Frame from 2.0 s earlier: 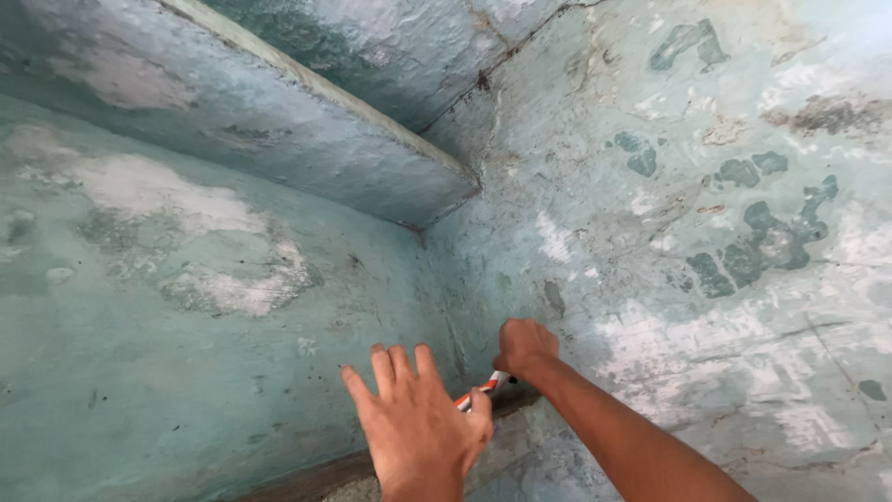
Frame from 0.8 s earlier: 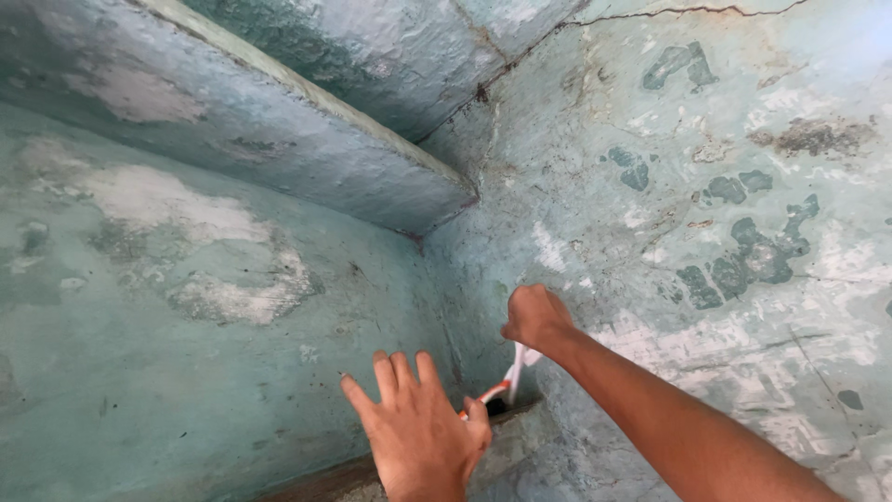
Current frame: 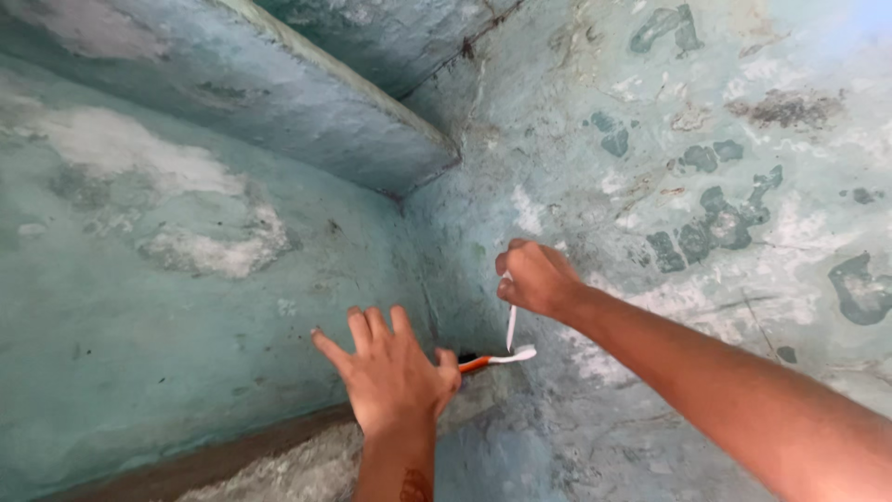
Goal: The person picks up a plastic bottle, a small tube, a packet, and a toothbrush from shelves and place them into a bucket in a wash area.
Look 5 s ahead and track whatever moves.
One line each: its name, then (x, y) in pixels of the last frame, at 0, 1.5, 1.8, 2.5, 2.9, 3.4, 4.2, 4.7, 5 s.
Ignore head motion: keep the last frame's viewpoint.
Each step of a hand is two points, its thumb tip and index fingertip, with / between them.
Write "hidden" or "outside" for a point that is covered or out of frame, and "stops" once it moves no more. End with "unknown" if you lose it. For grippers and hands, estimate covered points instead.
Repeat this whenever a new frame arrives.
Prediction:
small white tube: (511, 322) (865, 247) outside outside outside outside hidden hidden hidden
left hand: (436, 356)/(392, 331) (672, 325)/(647, 305) (758, 379)/(761, 350) outside outside outside outside outside unknown
right hand: (507, 288)/(506, 276) outside/(884, 151) outside outside outside outside unknown

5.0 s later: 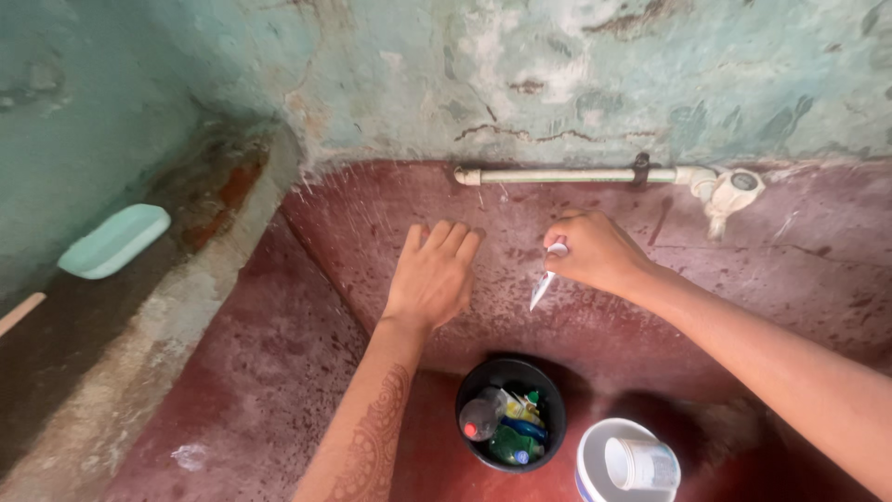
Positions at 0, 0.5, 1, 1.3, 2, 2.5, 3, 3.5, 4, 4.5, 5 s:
small white tube: (545, 279) (539, 334) (522, 361) (521, 367) (539, 408) (523, 399) (523, 399) (523, 399) (523, 399) hidden hidden
left hand: (460, 264)/(474, 233) (479, 346)/(484, 318) (471, 356)/(466, 335) (467, 378)/(468, 358) (457, 379)/(461, 362) (471, 377)/(475, 359) (473, 314)/(470, 297) (475, 274)/(480, 252) (465, 227)/(466, 194) (395, 184)/(393, 146) (255, 62)/outside
right hand: (553, 263)/(551, 252) (556, 314)/(559, 306) (535, 344)/(538, 336) (533, 359)/(536, 350) (541, 392)/(547, 389) (548, 379)/(547, 376) (558, 326)/(557, 321) (572, 260)/(566, 253) (590, 202)/(580, 200) (567, 151)/(558, 146) outside

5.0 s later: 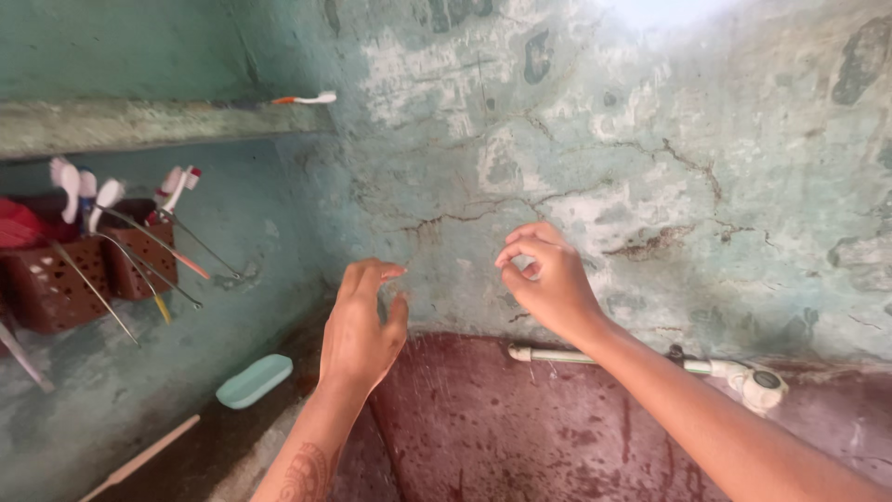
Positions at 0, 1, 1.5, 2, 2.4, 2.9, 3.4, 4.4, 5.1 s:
orange and white toothbrush: (295, 100) (295, 100) (295, 100) (295, 100) (295, 100) (295, 100) (290, 98) (291, 100) (314, 70)
left hand: (399, 299)/(395, 270) outside outside (140, 9)/outside (183, 53)/outside (185, 28)/outside (192, 43)/outside (194, 56)/outside (189, 47)/outside
right hand: (507, 268)/(502, 267) (367, 5)/outside outside (333, 6)/(309, 0) (335, 78)/(327, 74) (331, 86)/(343, 98) (319, 84)/(326, 96) (328, 88)/(327, 92) (350, 40)/(353, 44)

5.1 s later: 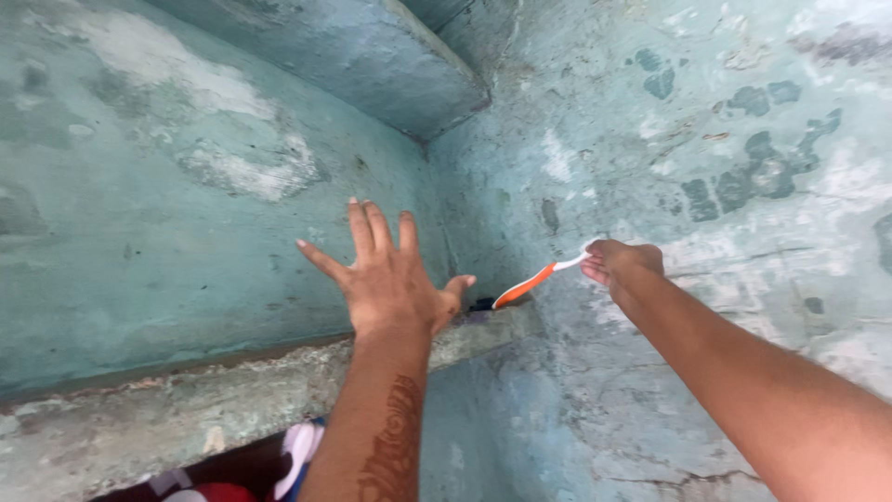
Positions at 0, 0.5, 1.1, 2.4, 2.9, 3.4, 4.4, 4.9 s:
orange and white toothbrush: (537, 279) (628, 300) outside outside hidden hidden hidden hidden
left hand: (466, 282)/(402, 217) (474, 247)/(407, 208) (612, 292)/(602, 245) outside outside outside outside outside
right hand: (593, 248)/(594, 252) (652, 236)/(654, 239) (885, 233)/(878, 235) outside outside outside outside unknown

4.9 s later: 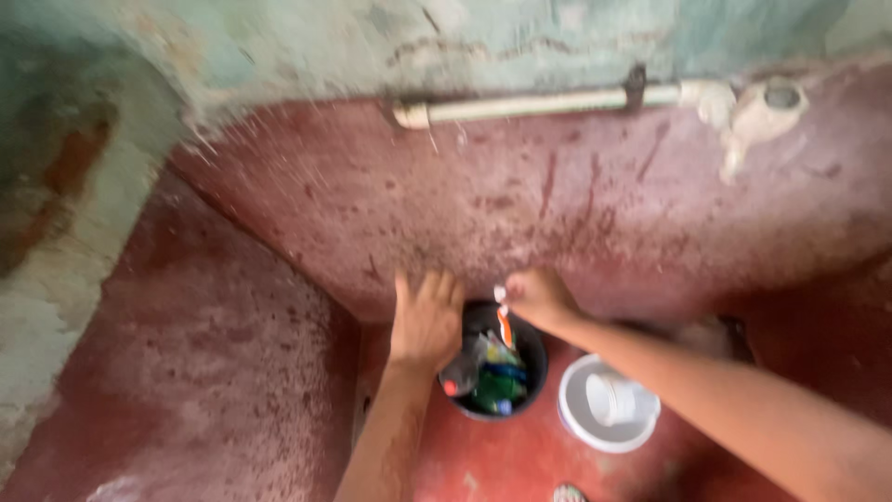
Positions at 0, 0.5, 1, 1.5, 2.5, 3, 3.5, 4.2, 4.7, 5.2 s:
orange and white toothbrush: (505, 319) (513, 326) (511, 372) hidden hidden hidden hidden hidden hidden hidden
left hand: (451, 313)/(455, 286) (453, 316)/(456, 298) (455, 308)/(456, 279) (433, 263)/(435, 224) (401, 319)/(407, 269) (186, 244)/(177, 152) unknown
right hand: (500, 298)/(507, 300) (513, 313)/(516, 308) (519, 295)/(509, 297) (501, 260)/(487, 251) (467, 275)/(450, 261) (385, 157)/(363, 148) outside unknown

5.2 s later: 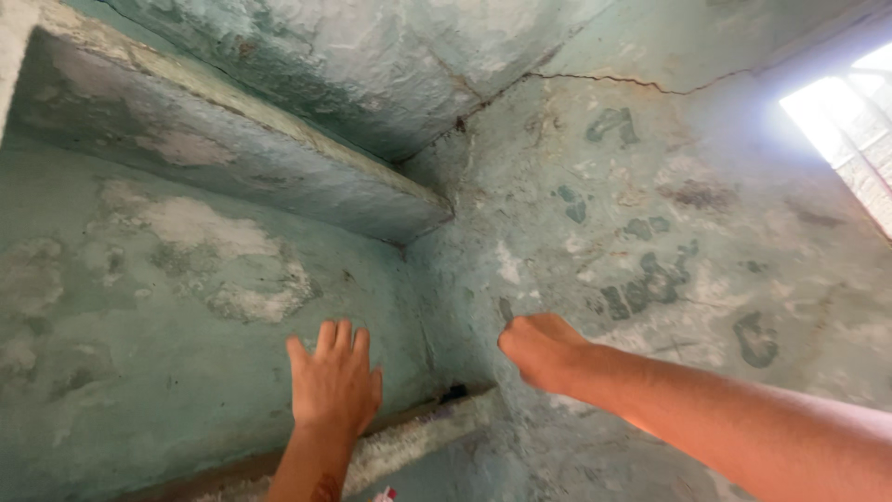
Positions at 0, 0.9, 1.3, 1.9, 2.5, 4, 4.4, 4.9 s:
dark blue razor: (454, 393) (454, 393) (440, 397) hidden hidden (640, 354) (759, 423) outside
left hand: (376, 370)/(354, 342) (388, 391)/(339, 368) (387, 394)/(337, 363) (386, 392)/(334, 370) (386, 395)/(339, 368) (516, 394)/(507, 360) (618, 491)/(600, 446) outside
right hand: (537, 357)/(526, 359) (452, 387)/(450, 388) (446, 388)/(438, 390) (444, 400)/(440, 399) (444, 388)/(441, 387) (611, 321)/(601, 324) (716, 386)/(699, 387) outside/(819, 495)

